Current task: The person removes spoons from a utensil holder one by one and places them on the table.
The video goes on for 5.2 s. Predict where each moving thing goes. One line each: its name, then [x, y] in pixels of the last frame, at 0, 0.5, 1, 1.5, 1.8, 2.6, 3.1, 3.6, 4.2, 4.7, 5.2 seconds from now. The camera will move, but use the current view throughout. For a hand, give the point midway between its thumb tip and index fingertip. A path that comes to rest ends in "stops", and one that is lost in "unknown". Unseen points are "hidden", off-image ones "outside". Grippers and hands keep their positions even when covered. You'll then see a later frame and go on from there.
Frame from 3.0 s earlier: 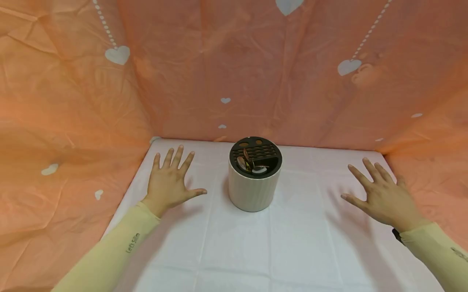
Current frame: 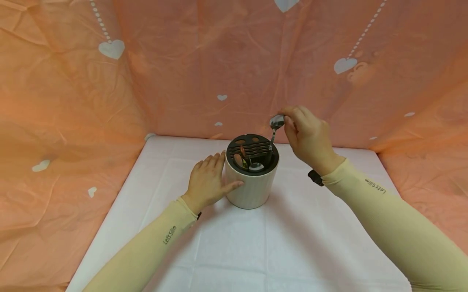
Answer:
black-handled spoon: [272, 142] [291, 136] [306, 166] [305, 174] [302, 179] [304, 189] [298, 190] [297, 189] [296, 191] [291, 188] [287, 188]
right hand: [281, 115] [307, 98] [314, 132] [313, 145] [310, 151] [304, 165] [295, 168] [290, 172] [290, 173] [287, 171] [283, 171]

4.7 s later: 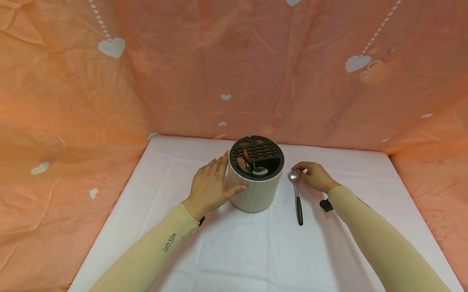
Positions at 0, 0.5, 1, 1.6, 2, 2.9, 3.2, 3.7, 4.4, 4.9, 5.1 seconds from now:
white-handled spoon: [260, 171] [260, 171] [260, 171] [260, 171] [260, 171] [260, 171] [260, 171] [262, 170] [274, 164] [277, 162] [278, 161]
right hand: [293, 173] [288, 174] [285, 177] [295, 175] [303, 169] [268, 166] [262, 173] [261, 172] [272, 164] [276, 159] [279, 158]

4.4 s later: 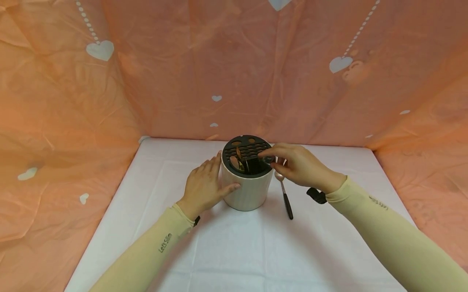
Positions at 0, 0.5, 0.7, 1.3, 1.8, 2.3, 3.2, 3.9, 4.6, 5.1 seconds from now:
white-handled spoon: [266, 162] [269, 160] [269, 159] [270, 159] [267, 157] [269, 154] [312, 163] [305, 193] [298, 193] [296, 194]
right hand: [264, 161] [268, 157] [270, 156] [271, 155] [268, 148] [286, 128] [321, 135] [301, 169] [294, 173] [291, 175]

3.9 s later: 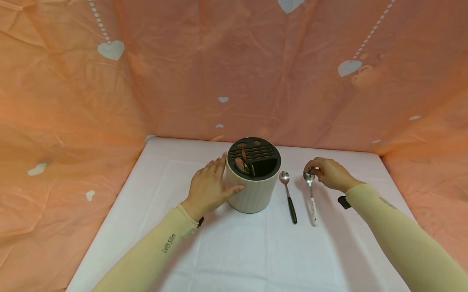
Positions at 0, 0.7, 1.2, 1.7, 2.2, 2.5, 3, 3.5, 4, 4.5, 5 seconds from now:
white-handled spoon: [312, 197] [305, 195] [302, 195] [301, 193] [301, 192] [301, 192] [300, 200] stops
right hand: [307, 173] [299, 177] [296, 178] [295, 178] [296, 178] [299, 177] [306, 169] [286, 163] [255, 173] stops

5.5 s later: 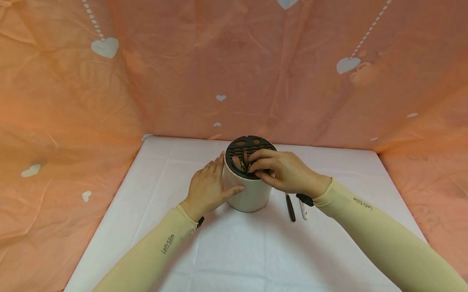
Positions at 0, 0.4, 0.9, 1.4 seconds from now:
long silver spoon: [248, 163] [252, 161] [262, 149] [294, 130]
right hand: [252, 174] [252, 164] [265, 133] [312, 98]

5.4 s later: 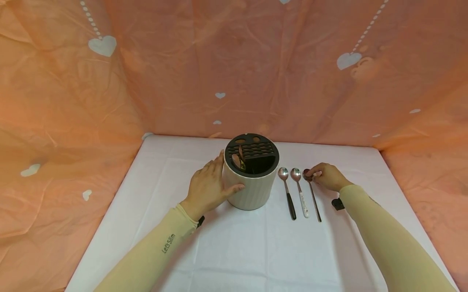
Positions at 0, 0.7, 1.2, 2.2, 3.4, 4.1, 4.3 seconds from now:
long gold spoon: [241, 153] [241, 153] [241, 153] [245, 155] [262, 151] [274, 142] [280, 140]
right hand: [309, 177] [306, 157] [259, 153] [245, 155] [264, 143] [283, 121] [298, 110]

